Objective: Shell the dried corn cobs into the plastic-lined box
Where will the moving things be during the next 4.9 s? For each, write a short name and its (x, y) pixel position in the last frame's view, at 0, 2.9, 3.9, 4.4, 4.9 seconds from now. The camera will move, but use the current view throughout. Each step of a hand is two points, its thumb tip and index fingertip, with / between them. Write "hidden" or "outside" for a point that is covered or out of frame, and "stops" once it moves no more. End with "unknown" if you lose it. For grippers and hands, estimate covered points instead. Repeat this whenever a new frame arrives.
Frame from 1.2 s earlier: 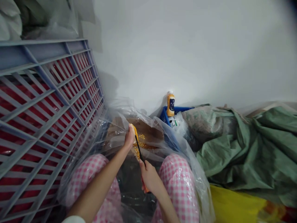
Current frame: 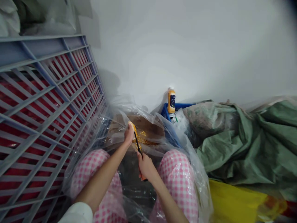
orange-handled tool with black shaft: (141, 155) (146, 158) (148, 156) stops
right hand: (138, 152)/(137, 158) (144, 151)/(142, 160) (145, 149)/(144, 157) stops

